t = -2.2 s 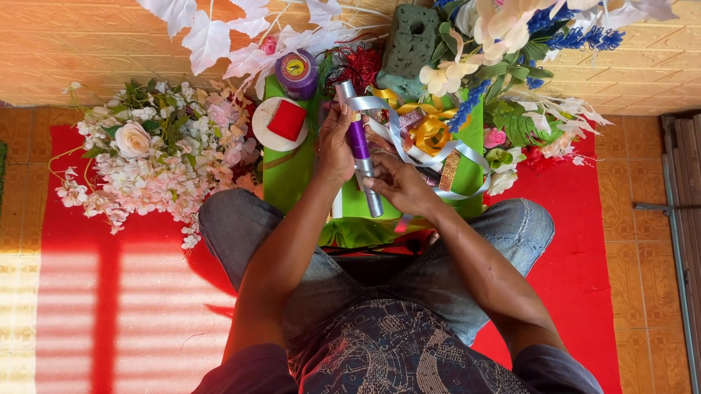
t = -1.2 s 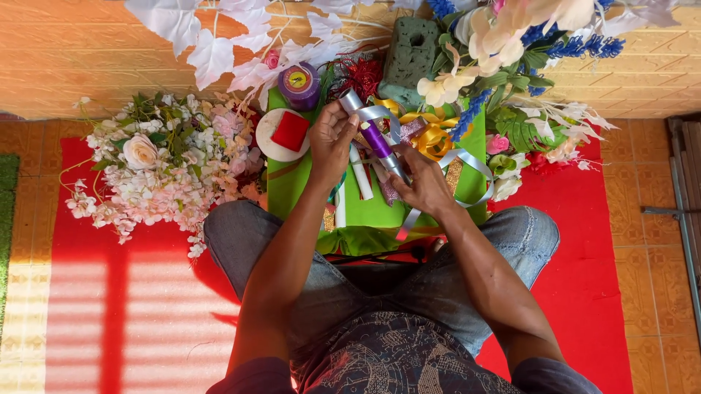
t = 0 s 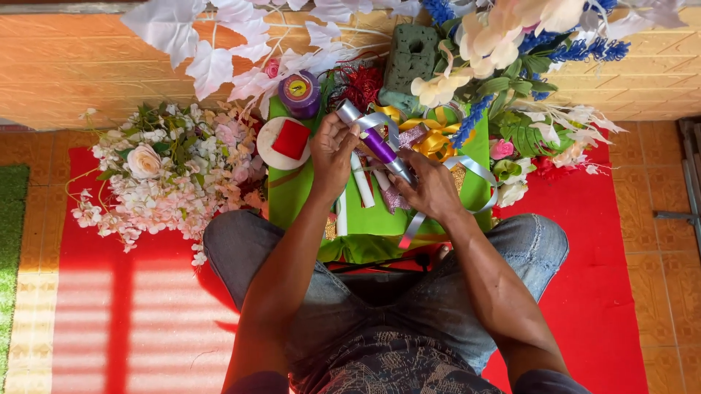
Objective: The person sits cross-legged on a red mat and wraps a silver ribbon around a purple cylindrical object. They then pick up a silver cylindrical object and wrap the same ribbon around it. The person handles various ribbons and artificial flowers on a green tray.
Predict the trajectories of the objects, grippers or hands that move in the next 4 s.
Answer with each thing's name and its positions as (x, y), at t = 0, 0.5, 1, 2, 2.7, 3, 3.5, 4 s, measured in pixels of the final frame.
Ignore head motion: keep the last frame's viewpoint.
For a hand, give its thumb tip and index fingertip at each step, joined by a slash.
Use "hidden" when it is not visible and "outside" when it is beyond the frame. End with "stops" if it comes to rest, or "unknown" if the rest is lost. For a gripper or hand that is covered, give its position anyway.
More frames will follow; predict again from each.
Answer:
silver tube with purple band: (378, 146) (378, 144) (374, 147) (371, 148) (375, 146) (377, 145) (379, 156) (390, 168)
silver satin ribbon: (391, 128) (392, 129) (389, 131) (385, 131) (383, 128) (387, 128) (393, 135) (455, 167)
left hand: (357, 127)/(351, 115) (354, 126)/(349, 117) (352, 126)/(349, 119) (351, 127)/(346, 125) (356, 130)/(349, 119) (359, 133)/(350, 120) (363, 136)/(356, 126) (382, 150)/(377, 135)
right hand: (402, 178)/(397, 154) (402, 178)/(395, 157) (398, 180)/(392, 161) (397, 181)/(392, 158) (396, 175)/(400, 152) (397, 175)/(402, 154) (390, 186)/(411, 133) (395, 186)/(394, 143)

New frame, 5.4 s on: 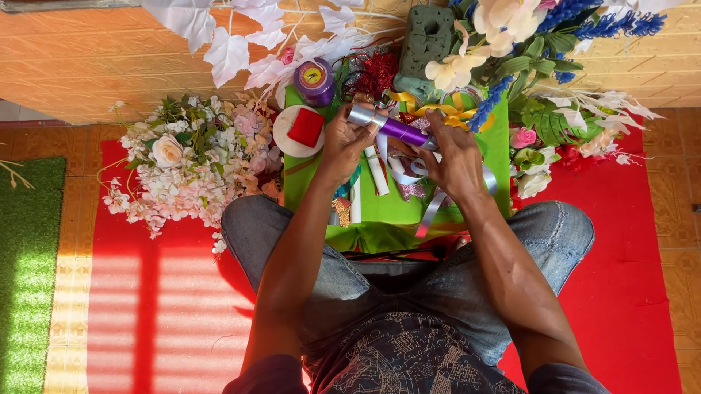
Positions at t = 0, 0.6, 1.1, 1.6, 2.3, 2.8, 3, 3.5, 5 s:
silver tube with purple band: (401, 131) (396, 128) (396, 128) (388, 125) (386, 127) (388, 125) (394, 127) (398, 132) (409, 157)
silver satin ribbon: (401, 174) (402, 167) (403, 168) (395, 162) (395, 155) (398, 150) (400, 153) (432, 197) (420, 140)
left hand: (377, 126)/(372, 107) (369, 122)/(364, 99) (368, 125)/(357, 93) (359, 121)/(350, 92) (361, 125)/(347, 93) (362, 120)/(353, 99) (374, 124)/(364, 103) (384, 132)/(376, 109) (405, 139)/(403, 131)
right hand: (421, 149)/(430, 112) (421, 150)/(429, 121) (422, 150)/(430, 122) (423, 151)/(427, 130) (422, 150)/(428, 129) (415, 158)/(424, 122) (398, 168)/(405, 143) (408, 147)/(404, 150) (422, 134)/(423, 141)

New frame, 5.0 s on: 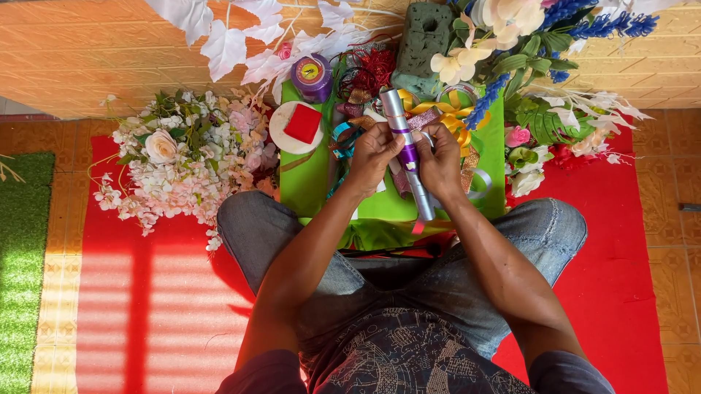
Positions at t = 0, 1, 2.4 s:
silver tube with purple band: (407, 153) (367, 130) (373, 128)
silver satin ribbon: (418, 137) (388, 116) (390, 117)
left hand: (404, 136)/(402, 127) (356, 110)/(361, 106) (361, 115)/(366, 103)
right hand: (420, 131)/(421, 137) (378, 180)/(376, 152) (388, 165)/(391, 138)

